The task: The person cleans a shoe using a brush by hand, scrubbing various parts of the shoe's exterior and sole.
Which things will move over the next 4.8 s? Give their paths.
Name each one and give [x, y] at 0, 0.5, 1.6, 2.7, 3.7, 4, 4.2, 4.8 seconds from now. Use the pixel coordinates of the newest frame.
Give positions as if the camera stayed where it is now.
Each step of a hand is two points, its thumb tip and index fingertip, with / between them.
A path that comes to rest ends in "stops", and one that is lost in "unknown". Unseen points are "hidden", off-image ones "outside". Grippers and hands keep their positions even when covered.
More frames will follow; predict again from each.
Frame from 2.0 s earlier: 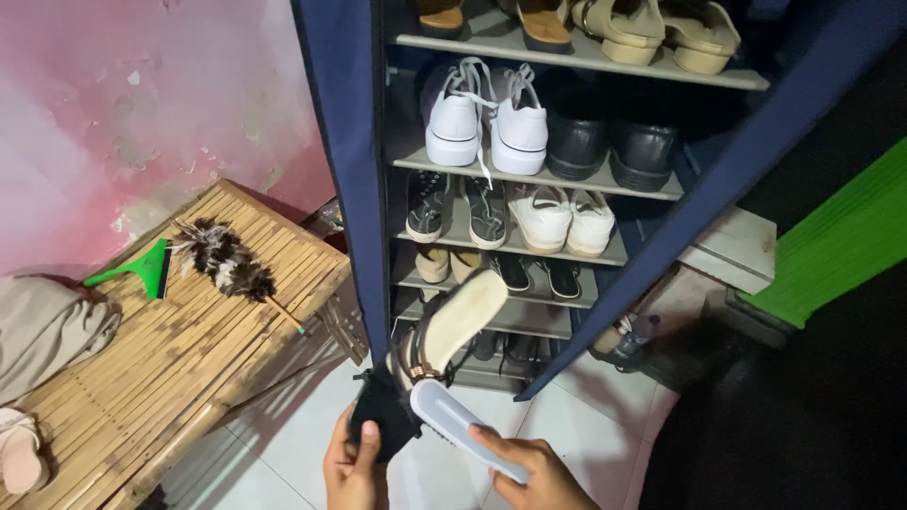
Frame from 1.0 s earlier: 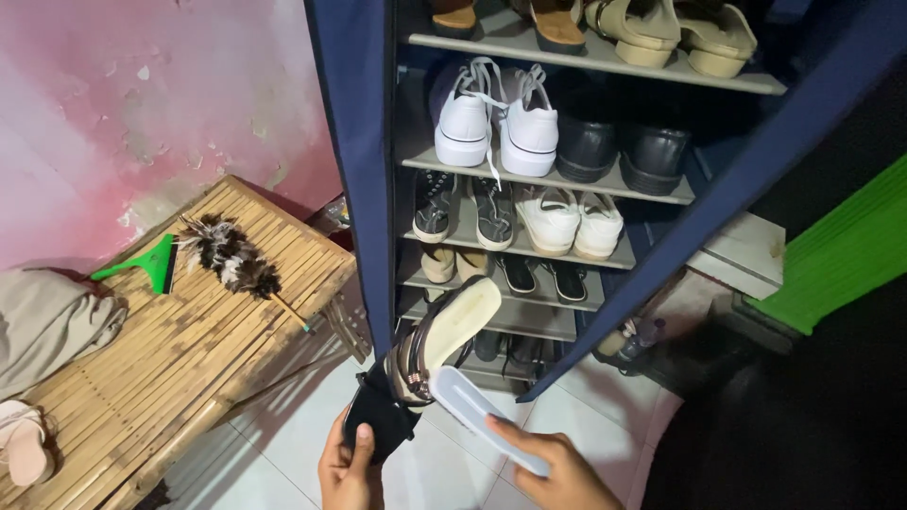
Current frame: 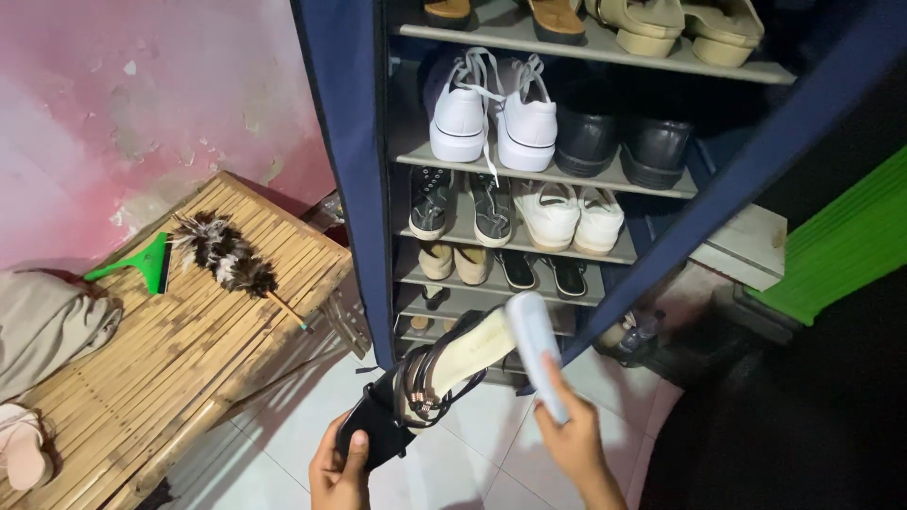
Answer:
black strappy heeled sandal: [431, 380] [431, 388] [420, 393] [425, 367] [418, 375] [452, 401] [476, 437] [483, 448]
white shoe brush: [537, 354] [550, 347] [500, 382] [442, 422] [590, 349] [604, 346] [585, 352] [620, 350]
left hand: [363, 433]/[363, 411] [364, 437]/[365, 416] [367, 437]/[374, 424] [365, 419]/[372, 393] [338, 431]/[339, 406] [358, 444]/[363, 429] [391, 463]/[402, 451] [429, 504]/[432, 437]
right hand: [536, 413]/[537, 365] [549, 397]/[559, 347] [515, 440]/[512, 384] [473, 471]/[449, 421] [571, 394]/[606, 354] [585, 381]/[589, 354] [574, 382]/[571, 357] [569, 397]/[592, 357]

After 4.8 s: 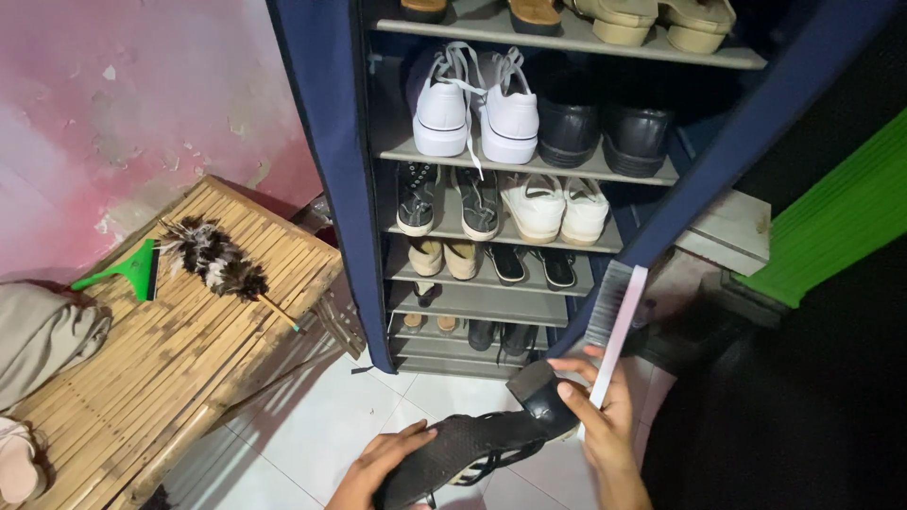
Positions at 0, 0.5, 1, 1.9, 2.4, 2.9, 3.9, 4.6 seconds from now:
black strappy heeled sandal: [479, 441] [454, 416] [428, 402] [434, 402] [434, 406] [434, 407] [435, 388] [433, 394]
white shoe brush: [612, 340] [577, 346] [500, 395] [522, 390] [528, 390] [544, 400] [515, 385] [510, 388]
left hand: [426, 497]/[429, 431] [422, 492]/[418, 419] [401, 474]/[393, 413] [404, 478]/[395, 411] [400, 484]/[394, 413] [412, 472]/[397, 417] [400, 445]/[419, 424] [404, 443]/[420, 422]
right hand: [562, 388]/[585, 348] [550, 392]/[568, 359] [529, 437]/[525, 381] [542, 434]/[546, 384] [551, 432]/[550, 381] [562, 440]/[569, 383] [534, 430]/[534, 378] [529, 427]/[525, 374]

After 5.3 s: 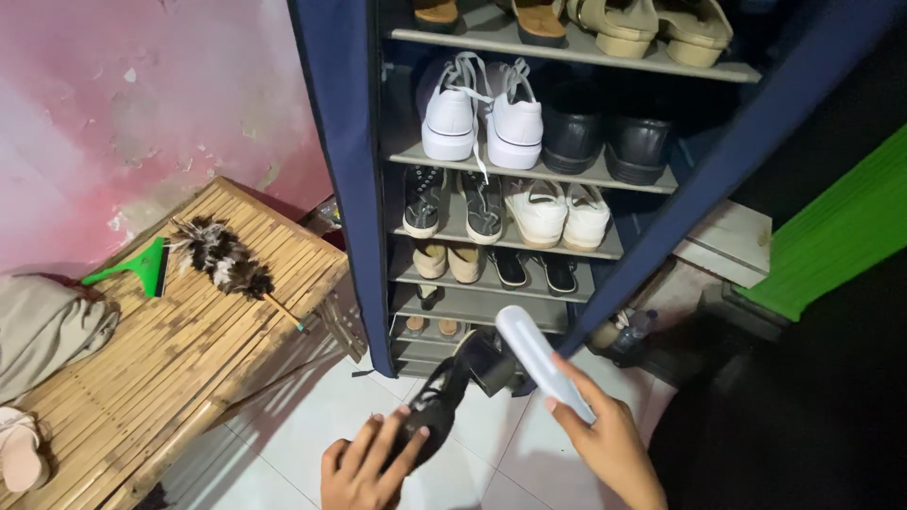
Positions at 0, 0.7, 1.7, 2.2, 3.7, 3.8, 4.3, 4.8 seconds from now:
black strappy heeled sandal: [442, 397] [423, 401] [435, 411] [436, 415] [445, 390] [448, 392] [452, 403] [419, 402]
white shoe brush: [541, 363] [541, 387] [539, 369] [538, 373] [522, 373] [524, 376] [506, 380] [525, 382]
left hand: [404, 456]/[418, 427] [388, 458]/[385, 420] [392, 476]/[394, 429] [395, 486]/[401, 431] [404, 446]/[426, 421] [407, 449]/[428, 424] [427, 460]/[445, 428] [406, 470]/[393, 410]
right hand: [547, 406]/[554, 359] [555, 412]/[547, 371] [557, 392]/[543, 359] [553, 398]/[544, 360] [535, 411]/[533, 365] [532, 412]/[532, 368] [518, 420]/[515, 374] [536, 426]/[537, 377]

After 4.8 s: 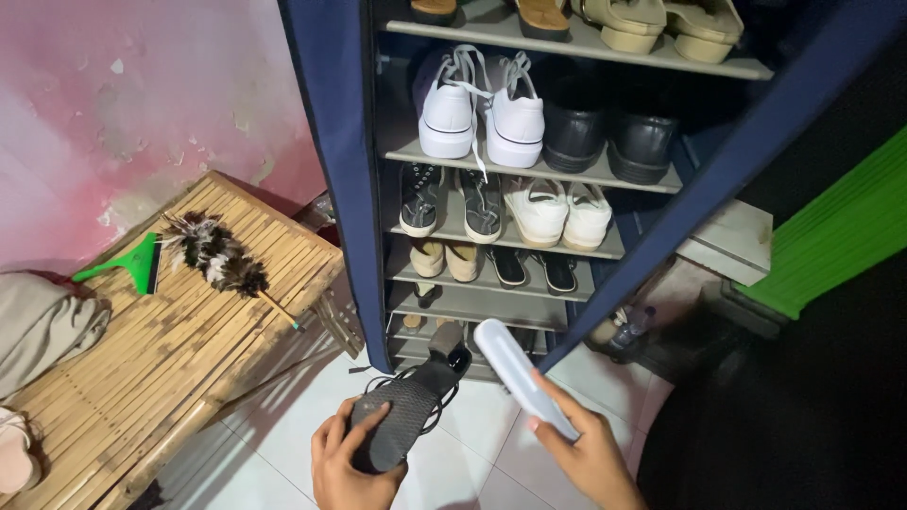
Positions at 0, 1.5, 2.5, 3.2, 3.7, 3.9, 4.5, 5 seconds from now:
black strappy heeled sandal: [414, 397] [442, 403] [420, 392] [421, 390] [379, 373] [392, 374] [412, 384] [426, 389]
white shoe brush: [522, 378] [482, 395] [498, 414] [485, 414] [509, 413] [498, 412] [487, 398] [522, 395]
left hand: [401, 464]/[387, 405] [418, 479]/[423, 420] [408, 454]/[404, 410] [410, 455]/[398, 418] [370, 439]/[352, 402] [380, 439]/[365, 400] [403, 442]/[391, 408] [396, 437]/[403, 430]
right hand: [532, 423]/[534, 373] [507, 432]/[496, 387] [513, 447]/[506, 402] [512, 451]/[497, 409] [531, 449]/[521, 407] [521, 453]/[517, 410] [513, 438]/[509, 395] [545, 442]/[550, 390]

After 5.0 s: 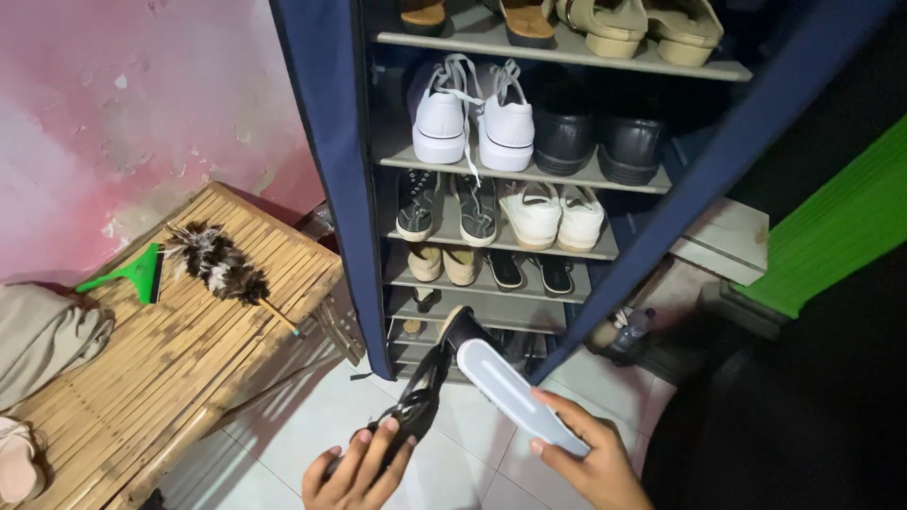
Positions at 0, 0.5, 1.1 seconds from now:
black strappy heeled sandal: [421, 392] [476, 442] [465, 426]
white shoe brush: [517, 397] [568, 365] [558, 382]
left hand: [392, 441]/[399, 434] [432, 488]/[448, 483] [397, 441]/[417, 427]
right hand: [541, 443]/[545, 390] [567, 394]/[558, 381] [546, 437]/[545, 398]

